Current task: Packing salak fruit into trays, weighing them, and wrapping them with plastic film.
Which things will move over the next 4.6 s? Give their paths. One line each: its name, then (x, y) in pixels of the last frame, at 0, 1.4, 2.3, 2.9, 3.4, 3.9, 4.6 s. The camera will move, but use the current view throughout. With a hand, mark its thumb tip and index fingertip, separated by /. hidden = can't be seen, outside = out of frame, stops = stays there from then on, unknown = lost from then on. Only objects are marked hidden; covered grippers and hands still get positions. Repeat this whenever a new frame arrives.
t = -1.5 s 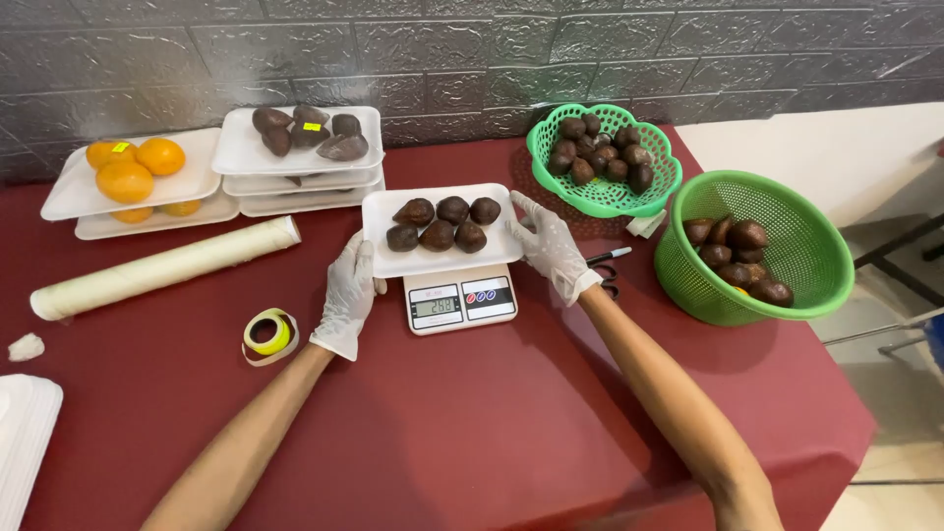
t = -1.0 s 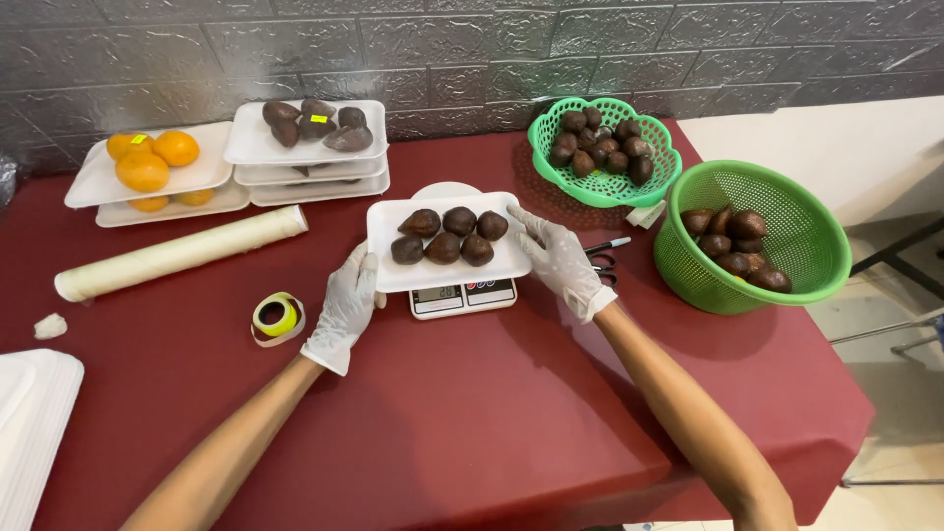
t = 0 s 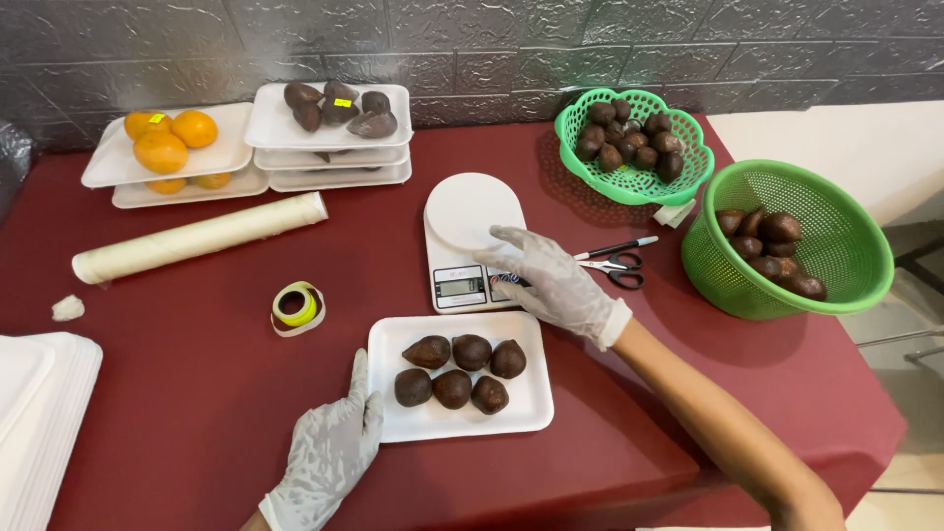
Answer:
white foam tray of six salak fruits: (459, 376) (455, 374) (467, 363) (473, 370) (478, 368) (475, 369) (494, 361)
white digital kitchen scale: (476, 243) (516, 153) (525, 159) stops
left hand: (372, 400)/(356, 354) (397, 414)/(364, 354) (415, 399)/(381, 338) (461, 464)/(387, 385) (466, 433)/(428, 339) (471, 440)/(424, 335) (420, 381)/(427, 357)
right hand: (498, 286)/(477, 253) (500, 213)/(490, 174) (469, 385)/(439, 314) (551, 396)/(553, 354) (518, 415)/(502, 320) (525, 407)/(502, 326) (574, 348)/(566, 343)

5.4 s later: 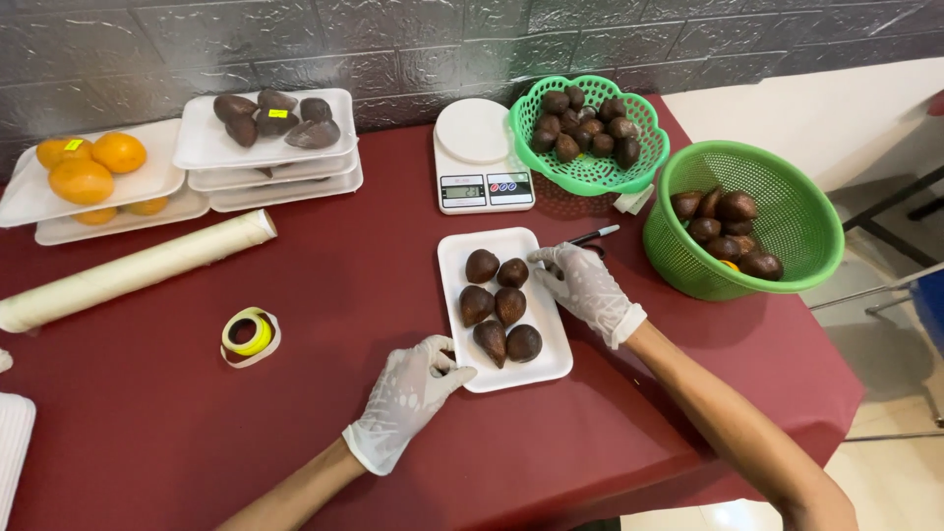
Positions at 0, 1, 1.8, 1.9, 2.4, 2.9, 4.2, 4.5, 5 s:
white foam tray of six salak fruits: (503, 308) (508, 308) (518, 308) (521, 306) (550, 283) (550, 282) (514, 294) stops
roll of plastic cling film: (137, 271) (137, 271) (137, 271) (137, 271) (137, 271) (137, 271) (137, 271) (149, 269) (226, 239)
left hand: (472, 373)/(457, 353) (501, 329)/(471, 257) (457, 334)/(448, 296) (460, 330)/(453, 293) (494, 300)/(481, 267) (445, 247)/(462, 217) (185, 361)/(206, 353) (216, 274)/(189, 217) (270, 232)/(240, 158)
right hand: (536, 272)/(529, 260) (492, 333)/(493, 255) (548, 311)/(549, 285) (555, 307)/(551, 283) (588, 281)/(586, 262) (588, 280)/(586, 253) (595, 313)/(594, 267) (513, 311)/(504, 266) (398, 206)/(379, 170)

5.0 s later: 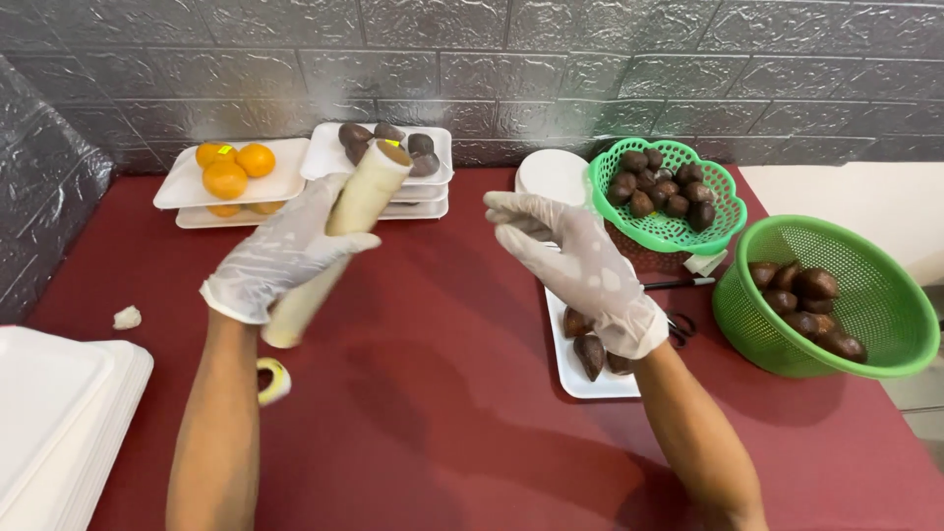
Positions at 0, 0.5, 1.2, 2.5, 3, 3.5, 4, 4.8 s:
roll of plastic cling film: (339, 240) (440, 272) (445, 255) (446, 250) (431, 244) (423, 221) (459, 254) (488, 212)
left hand: (381, 239)/(365, 175) (484, 289)/(459, 181) (466, 238)/(453, 173) (477, 234)/(452, 163) (456, 225)/(437, 174) (452, 223)/(423, 167) (466, 305)/(468, 300) (473, 260)/(464, 195)
right hand: (501, 230)/(488, 198) (454, 240)/(475, 179) (459, 219)/(476, 187) (494, 201)/(493, 205) (499, 199)/(491, 212) (521, 172)/(508, 172) (476, 202)/(457, 193) (585, 141)/(574, 126)

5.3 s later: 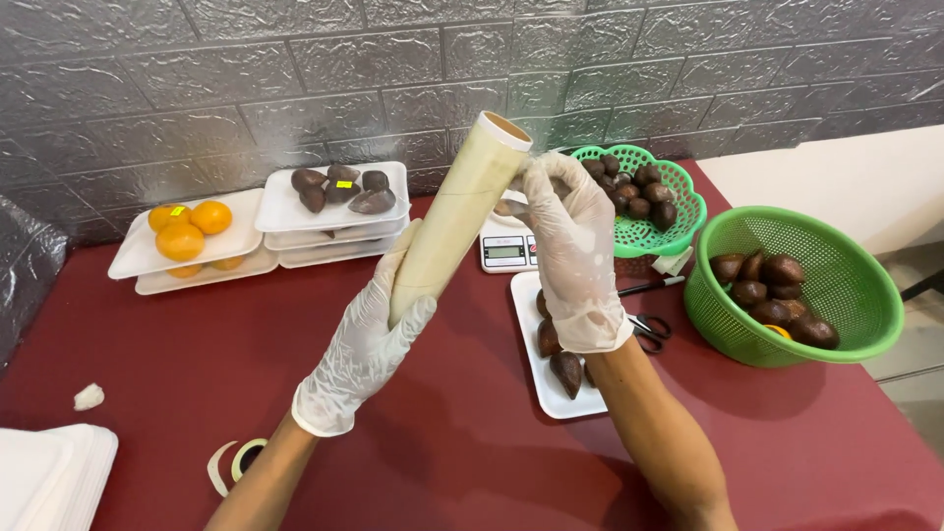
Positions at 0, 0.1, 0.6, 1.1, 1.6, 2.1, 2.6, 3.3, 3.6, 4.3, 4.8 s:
roll of plastic cling film: (440, 248) (439, 249) (440, 269) (415, 240) (417, 242) (380, 234) (381, 226) (378, 245) (315, 218) (327, 240) (418, 283)
left hand: (434, 300)/(413, 223) (428, 298)/(411, 223) (422, 300)/(433, 243) (417, 283)/(386, 214) (420, 286)/(392, 218) (385, 276)/(385, 218) (387, 270)/(356, 198) (393, 276)/(377, 234) (354, 246)/(335, 220) (325, 249)/(346, 242) (428, 304)/(418, 267)
right hand: (522, 160)/(516, 172) (530, 161)/(527, 171) (542, 156)/(523, 156) (439, 216)/(433, 219) (456, 216)/(440, 232) (444, 214)/(423, 220) (406, 255)/(404, 263) (437, 231)/(431, 240) (395, 276)/(396, 277) (422, 256)/(418, 275) (475, 205)/(466, 222)

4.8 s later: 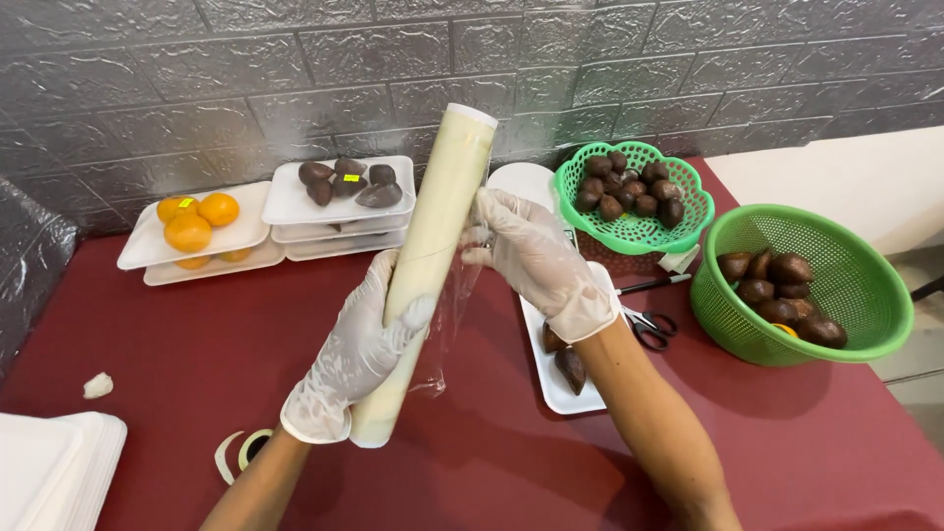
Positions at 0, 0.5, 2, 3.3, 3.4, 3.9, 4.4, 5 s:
roll of plastic cling film: (423, 276) (392, 266) (406, 283) (359, 271) (348, 279) (325, 277) (274, 290) (283, 319)
left hand: (433, 297)/(423, 260) (399, 290)/(399, 257) (416, 269)/(417, 237) (385, 250)/(358, 228) (363, 241)/(358, 238) (365, 249)/(341, 247) (286, 228)/(299, 246) (295, 258)/(304, 287)
right hand: (481, 198)/(472, 215) (518, 170)/(500, 182) (518, 178)/(513, 181) (453, 230)/(448, 241) (450, 232)/(447, 241) (448, 237)/(446, 244) (430, 255)/(424, 269) (527, 176)/(525, 154)

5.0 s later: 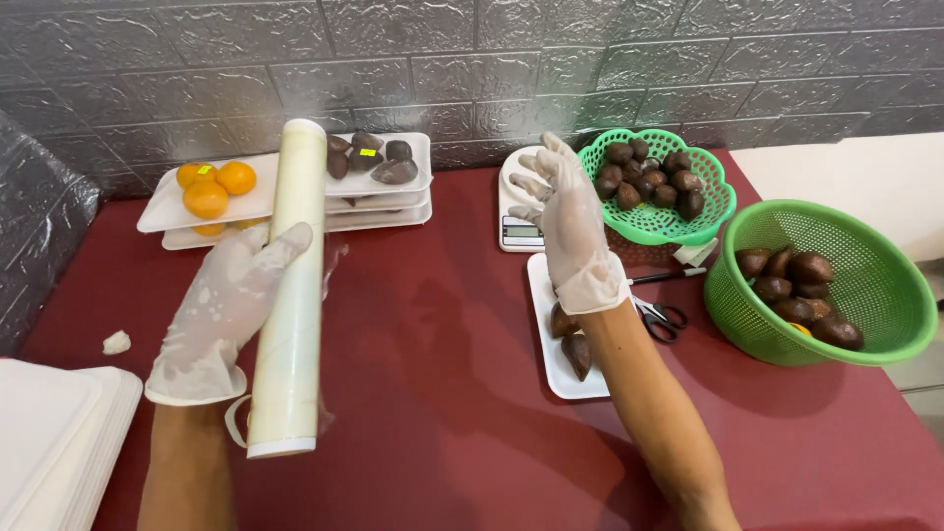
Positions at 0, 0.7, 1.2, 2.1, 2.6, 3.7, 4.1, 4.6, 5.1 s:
roll of plastic cling film: (293, 288) (476, 270) (413, 284) (378, 355) (371, 362) (337, 365) stops
left hand: (308, 228)/(316, 258) (495, 219)/(491, 251) (425, 240)/(441, 268) (378, 321)/(352, 297) (391, 341)/(388, 320) (345, 371)/(333, 311) (335, 382)/(319, 314) stops
right hand: (545, 157)/(544, 135) (625, 124)/(611, 92) (553, 136)/(555, 97) (460, 373)/(462, 266) (462, 376)/(464, 268) (457, 408)/(459, 292) (495, 446)/(467, 317) (462, 375)/(454, 263) (475, 378)/(458, 267)

